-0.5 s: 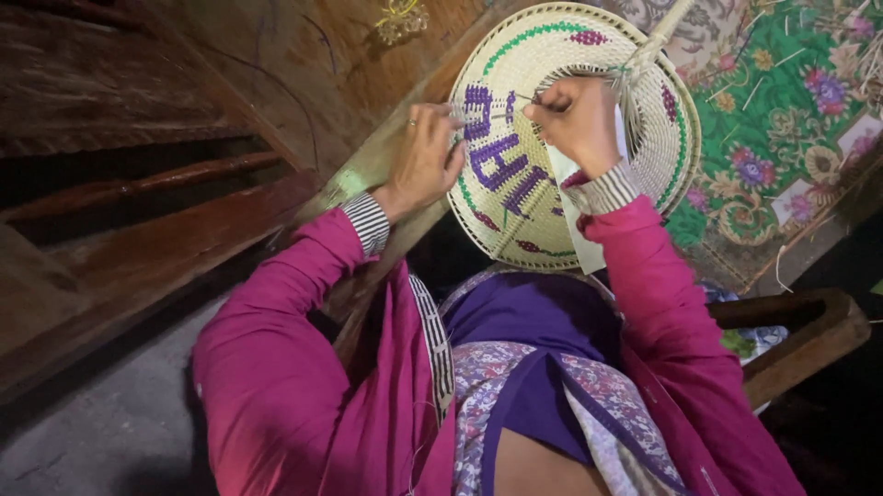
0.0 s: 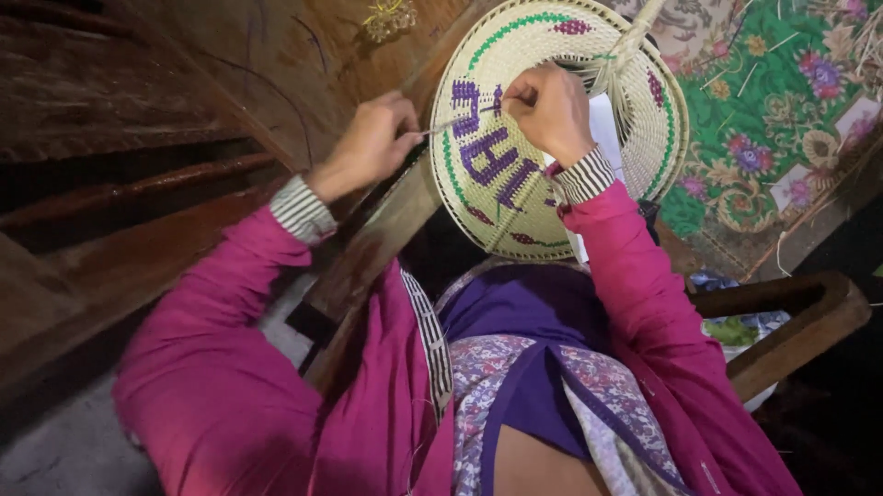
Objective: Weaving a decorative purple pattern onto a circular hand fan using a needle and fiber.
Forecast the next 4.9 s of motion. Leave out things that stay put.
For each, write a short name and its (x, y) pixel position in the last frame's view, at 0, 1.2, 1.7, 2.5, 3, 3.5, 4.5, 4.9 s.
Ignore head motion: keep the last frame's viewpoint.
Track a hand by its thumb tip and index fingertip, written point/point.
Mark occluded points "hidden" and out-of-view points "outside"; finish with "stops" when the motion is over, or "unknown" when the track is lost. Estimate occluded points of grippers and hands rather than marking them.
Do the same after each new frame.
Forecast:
purple fiber strand with needle: (469, 118) (450, 129) (465, 118) (459, 122) (462, 125) (469, 124) stops
left hand: (418, 138)/(414, 142) (402, 130)/(421, 93) (439, 131)/(444, 130) (443, 132)/(441, 134) (451, 142)/(452, 123) (440, 141)/(445, 130) (441, 142)/(453, 126) (442, 141)/(460, 117)
right hand: (504, 100)/(506, 106) (473, 113)/(476, 101) (472, 114)/(480, 104) (468, 115)/(476, 101) (476, 118)/(475, 121) (479, 117)/(483, 108) (512, 129)/(488, 114) (515, 127)/(482, 112)

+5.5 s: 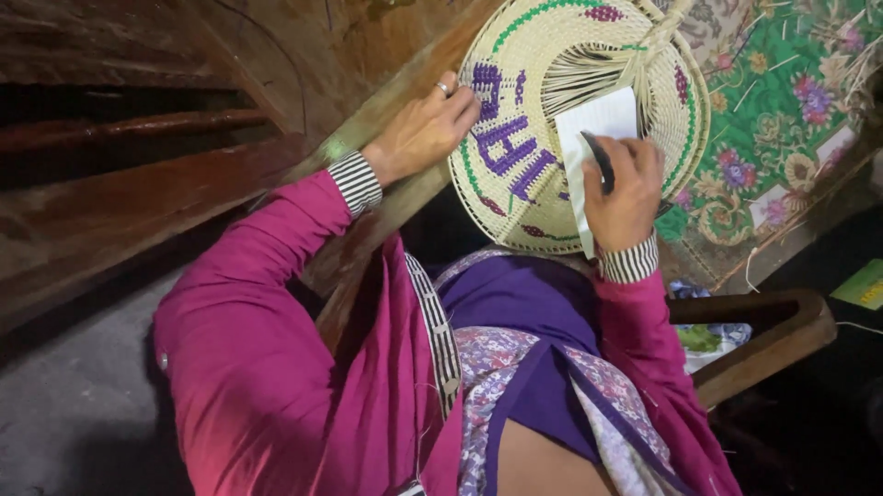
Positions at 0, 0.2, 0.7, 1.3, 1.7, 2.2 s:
dark curved knife: (607, 174) (603, 171) (611, 173) (522, 127) stops
right hand: (588, 156)/(600, 140) (568, 186)/(598, 155) (612, 177)/(613, 151) (525, 131)/(510, 113) (523, 127)/(520, 107) (526, 127)/(525, 128)

